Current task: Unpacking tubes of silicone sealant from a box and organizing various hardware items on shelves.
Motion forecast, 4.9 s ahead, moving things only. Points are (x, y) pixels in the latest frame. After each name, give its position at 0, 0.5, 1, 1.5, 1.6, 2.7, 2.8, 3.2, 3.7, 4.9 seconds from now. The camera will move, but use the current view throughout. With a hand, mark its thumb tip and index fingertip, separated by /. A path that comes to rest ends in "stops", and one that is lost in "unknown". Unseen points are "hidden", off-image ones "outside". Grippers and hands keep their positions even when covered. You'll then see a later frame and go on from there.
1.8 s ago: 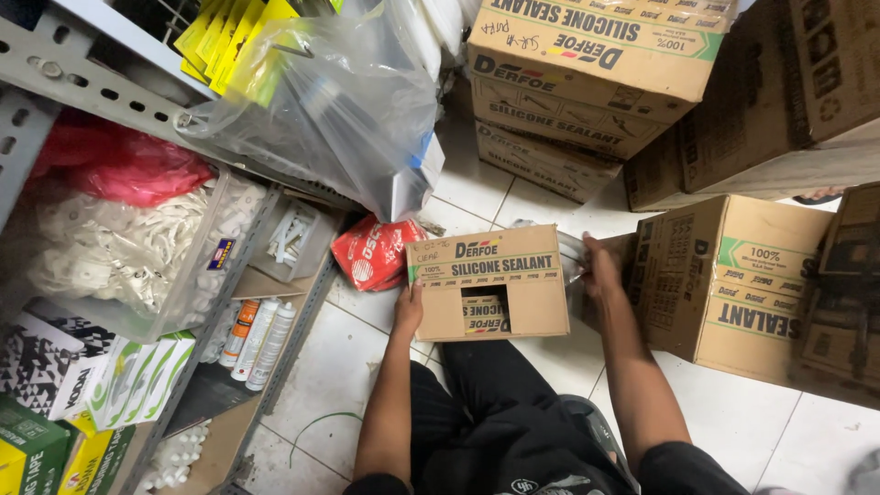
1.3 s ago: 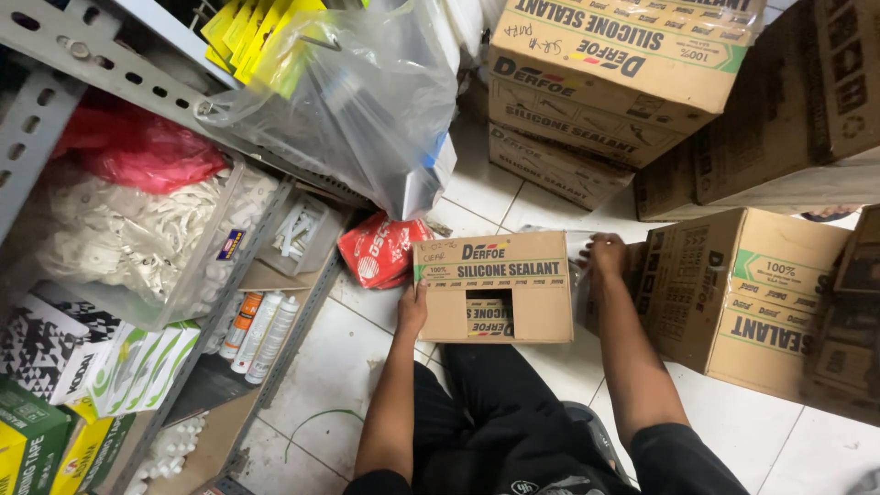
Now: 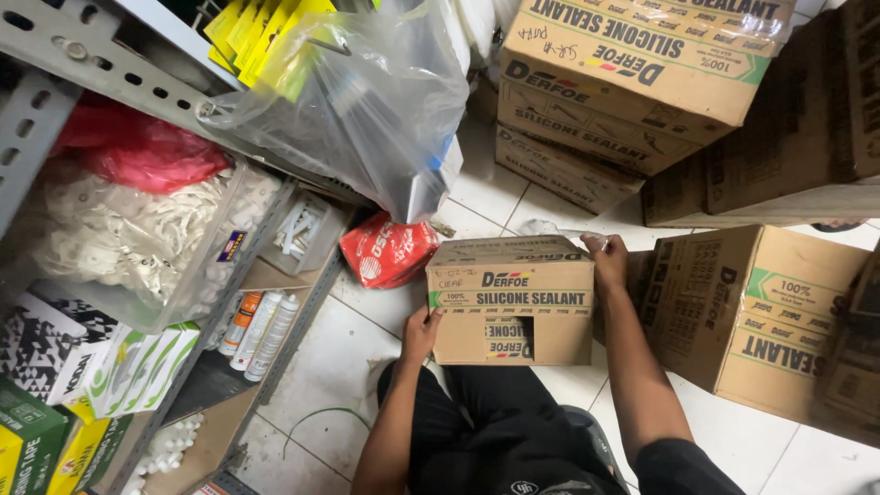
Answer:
small Derfoe silicone sealant cardboard box with cut-out window: (512, 301) (513, 302) (512, 299) (506, 297) (506, 296) (503, 299) (505, 296) (511, 288) (515, 271) (521, 271)
strip of clear packing tape: (567, 234) (571, 236) (578, 235) (580, 240) (579, 236) (599, 210) (601, 197) (611, 200) (627, 223) (529, 263)
left hand: (442, 309)/(441, 317) (447, 313)/(446, 262) (448, 315)/(443, 266) (440, 315)/(435, 267) (441, 314)/(437, 265) (438, 315)/(433, 267) (441, 313)/(436, 265) (449, 293)/(442, 246) (454, 273)/(440, 225) (477, 262)/(471, 264)
right hand: (582, 237)/(595, 244) (596, 233)/(601, 244) (623, 229)/(614, 237) (599, 244)/(606, 250) (598, 243)/(606, 245) (627, 220)/(638, 217) (624, 207)/(642, 202) (628, 199)/(651, 194) (647, 207)/(703, 175) (495, 295)/(475, 268)

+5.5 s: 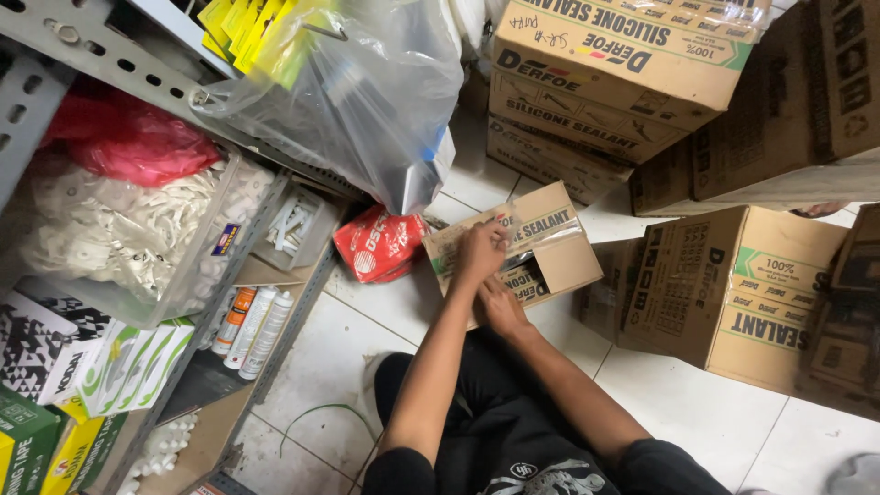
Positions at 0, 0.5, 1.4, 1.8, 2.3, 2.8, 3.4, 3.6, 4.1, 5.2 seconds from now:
strip of clear packing tape: (524, 249) (491, 263) (482, 263) (481, 263) (486, 263) (490, 259) (492, 260) (492, 260) (493, 256) (503, 254)
left hand: (506, 245)/(506, 237) (446, 270)/(454, 266) (428, 291)/(422, 291) (412, 293)/(421, 273) (423, 289)/(425, 282) (433, 278)/(436, 276) (438, 276)/(437, 273) (438, 277)/(438, 276) (447, 256)/(452, 279) (462, 275)/(456, 287)
right hand: (484, 293)/(472, 284) (483, 304)/(461, 294) (546, 249)/(561, 221) (547, 253)/(561, 222) (545, 251)/(561, 222) (542, 251)/(562, 222) (543, 251)/(563, 222) (544, 250)/(564, 222) (543, 251)/(563, 220) (546, 238)/(576, 221)

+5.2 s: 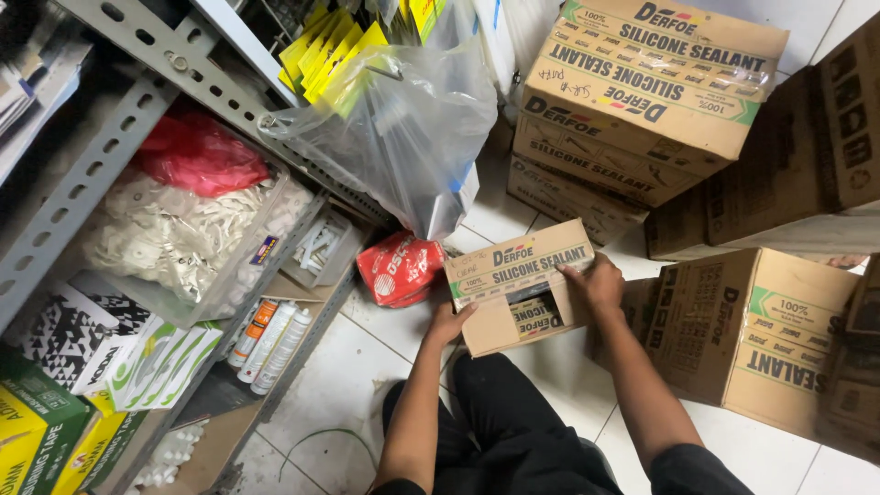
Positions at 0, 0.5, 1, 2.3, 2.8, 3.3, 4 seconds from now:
left hand: (478, 303)/(470, 315) (474, 301)/(443, 288) (509, 315)/(497, 282) (470, 301)/(463, 306) (467, 292)/(466, 310) (467, 290)/(463, 308) (466, 286)/(461, 304)
right hand: (559, 272)/(589, 258) (585, 257)/(607, 251) (515, 299)/(532, 268) (579, 258)/(591, 258) (585, 252)/(587, 265) (583, 244)/(591, 266) (577, 236)/(590, 263)

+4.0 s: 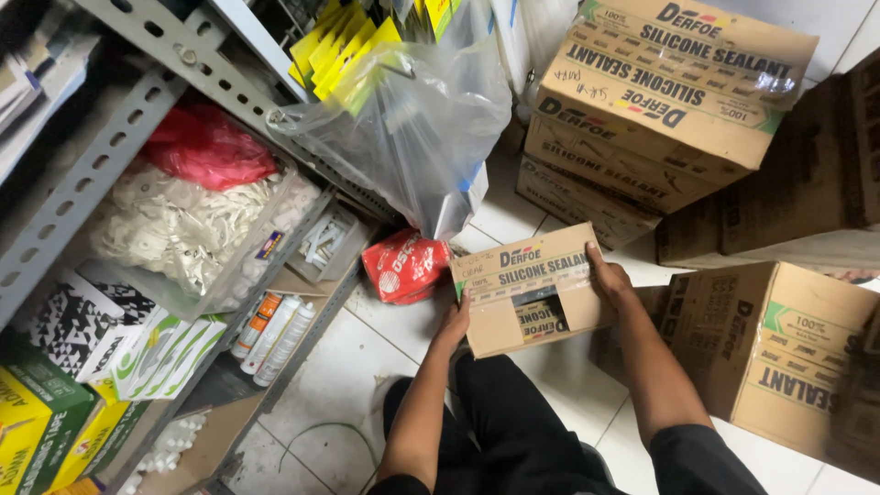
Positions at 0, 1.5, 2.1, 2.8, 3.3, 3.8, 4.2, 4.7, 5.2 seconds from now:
small Derfoe silicone sealant cardboard box with cut-out window: (531, 290) (531, 306) (521, 318) (473, 348) (406, 388) (356, 427) (310, 461) (288, 473) (288, 462)
left hand: (470, 287)/(463, 305) (469, 306)/(464, 320) (451, 320)/(451, 332) (401, 370)/(404, 369) (348, 433)/(347, 427) (312, 471)/(310, 470) outside outside (273, 491)/outside
right hand: (585, 242)/(596, 269) (585, 284)/(605, 290) (581, 293)/(603, 292) (525, 315)/(547, 308) (447, 341)/(469, 324) (388, 378)/(412, 359) (326, 422)/(355, 392) (290, 445)/(315, 403) (297, 434)/(315, 396)

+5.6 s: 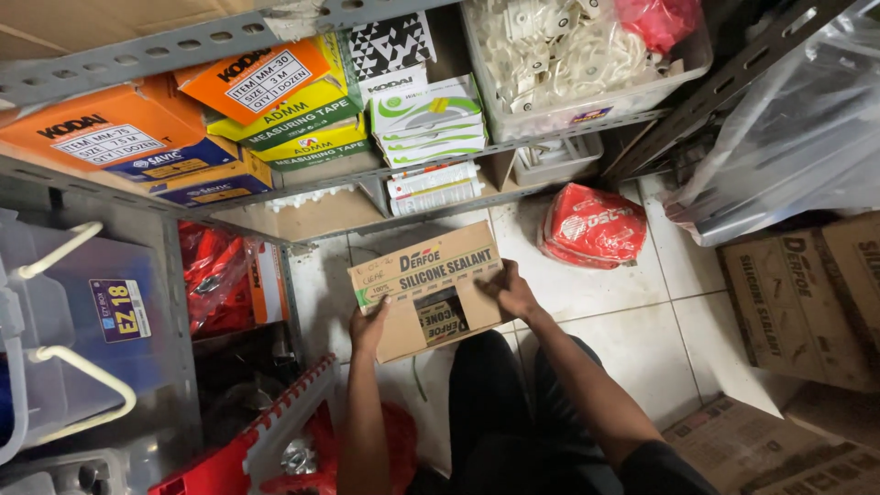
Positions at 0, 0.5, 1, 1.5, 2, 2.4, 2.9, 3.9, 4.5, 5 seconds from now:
left hand: (394, 298)/(382, 299) (389, 287)/(374, 292) (387, 288)/(370, 295) (386, 284)/(370, 290) (371, 279)/(371, 300) (364, 285)/(372, 298) (373, 289)/(370, 301) (366, 288)/(372, 299) stops
right hand: (478, 283)/(499, 264) (470, 277)/(493, 256) (476, 273)/(492, 252) (473, 271)/(491, 252) (478, 251)/(489, 250) (479, 252)/(494, 253) (495, 263)/(490, 253) (485, 252)/(490, 264) stops

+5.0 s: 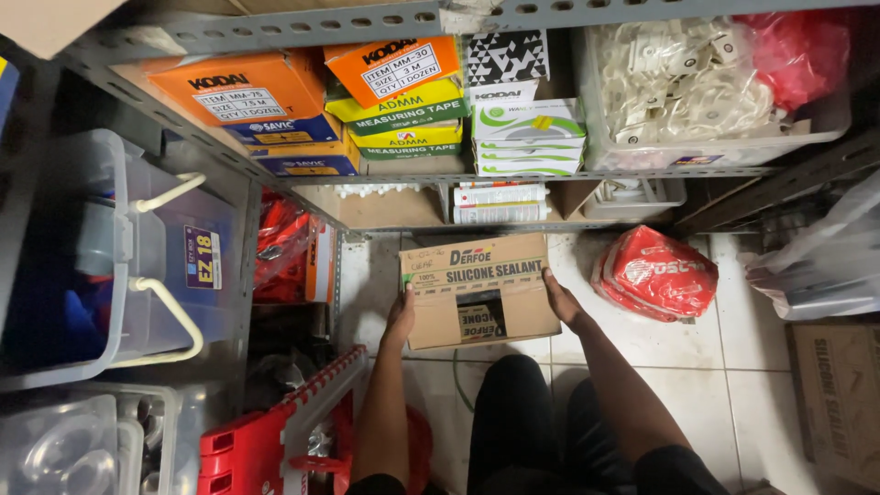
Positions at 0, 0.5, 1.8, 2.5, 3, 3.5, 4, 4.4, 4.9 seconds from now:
small Derfoe silicone sealant cardboard box with cut-out window: (480, 290) (485, 299) (502, 313) (502, 315) (489, 307) (473, 343) outside stops
left hand: (411, 283)/(413, 289) (475, 302)/(471, 277) (435, 313)/(427, 290) (427, 312)/(413, 293) (414, 310)/(415, 306) (413, 328)/(402, 319) (420, 372)/(404, 357) (411, 463)/(392, 438) outside
right hand: (545, 265)/(543, 278) (496, 305)/(503, 271) (541, 303)/(561, 273) (542, 299)/(556, 281) (536, 305)/(549, 292) (537, 308)/(555, 281) (545, 321)/(561, 304) (581, 397)/(589, 365) outside/(531, 488)

